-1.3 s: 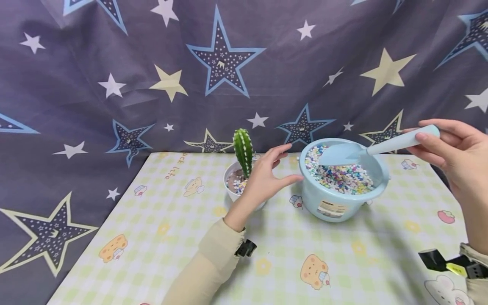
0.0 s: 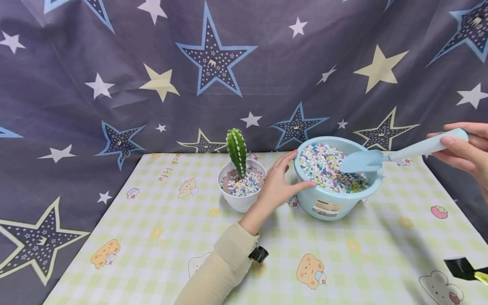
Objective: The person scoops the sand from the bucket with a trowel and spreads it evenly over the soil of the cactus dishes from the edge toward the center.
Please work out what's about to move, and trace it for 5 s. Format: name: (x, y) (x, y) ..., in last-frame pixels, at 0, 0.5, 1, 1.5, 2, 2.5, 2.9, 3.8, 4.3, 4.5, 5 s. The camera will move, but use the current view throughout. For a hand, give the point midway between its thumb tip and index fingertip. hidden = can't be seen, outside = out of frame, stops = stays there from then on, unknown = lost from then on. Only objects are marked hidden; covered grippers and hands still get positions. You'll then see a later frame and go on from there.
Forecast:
light blue plastic trowel: (394, 156) (400, 162) (382, 170) (359, 175) (356, 178) (353, 177) (347, 171) (362, 171) (366, 170) (367, 170) (363, 165)
right hand: (435, 134) (431, 128) (409, 149) (383, 164) (384, 171) (388, 174) (375, 168) (398, 170) (405, 170) (405, 169) (401, 164)

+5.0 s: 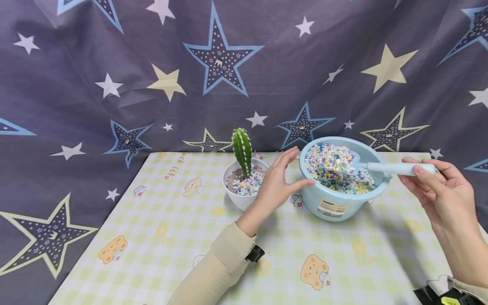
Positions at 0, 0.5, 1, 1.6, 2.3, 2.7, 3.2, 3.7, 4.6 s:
light blue plastic trowel: (370, 166) (364, 163) (354, 159) (342, 156) (322, 155) (312, 155) (302, 158) (295, 162) (288, 166)
left hand: (299, 164) (292, 161) (275, 156) (243, 150) (221, 158) (220, 165) (225, 174) (228, 179) (227, 181)
right hand: (410, 165) (403, 162) (392, 156) (378, 151) (355, 148) (345, 147) (331, 147) (320, 148) (310, 150)

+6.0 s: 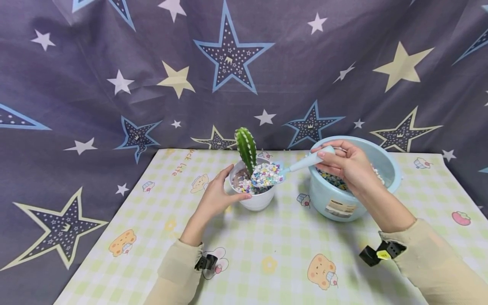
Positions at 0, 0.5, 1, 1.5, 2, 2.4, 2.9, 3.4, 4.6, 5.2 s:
right hand: (312, 149) (310, 148) (309, 148) (309, 147) (308, 148) (308, 148) (306, 148) (305, 147) (300, 145) (298, 145)

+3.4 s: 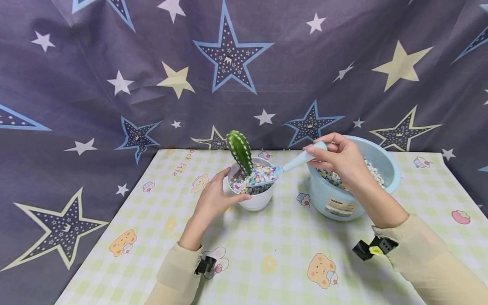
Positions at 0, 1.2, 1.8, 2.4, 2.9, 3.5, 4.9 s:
light blue plastic trowel: (285, 167) (283, 167) (282, 166) (281, 166) (279, 166) (276, 166) (300, 160)
right hand: (304, 146) (299, 145) (297, 144) (296, 143) (294, 143) (288, 141) (311, 133)

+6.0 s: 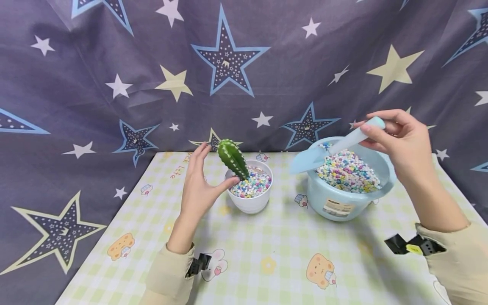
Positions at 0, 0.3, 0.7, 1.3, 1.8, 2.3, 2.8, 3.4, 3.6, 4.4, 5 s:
light blue plastic trowel: (332, 150) (345, 148) (355, 149) (364, 151) (370, 153) (380, 155) (389, 157) (395, 159) (398, 159) (413, 161) (397, 171)
left hand: (218, 161) (222, 159) (232, 158) (254, 160) (274, 163) (290, 164) (302, 169) (307, 172) (309, 173) (309, 169) (310, 169)
right hand: (356, 125) (373, 123) (386, 123) (396, 127) (402, 130) (413, 133) (424, 135) (431, 136) (436, 134) (443, 123) (425, 145)

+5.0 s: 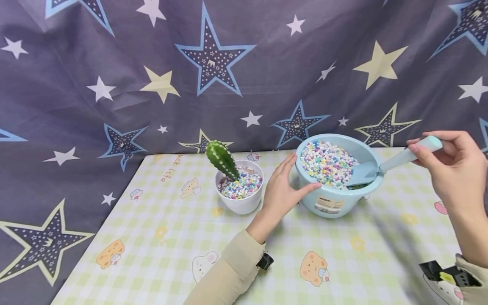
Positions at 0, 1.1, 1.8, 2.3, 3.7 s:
light blue plastic trowel: (385, 167) (362, 166) (390, 161) (371, 154) (368, 163)
right hand: (411, 140) (388, 163) (414, 140) (384, 139) (393, 148)

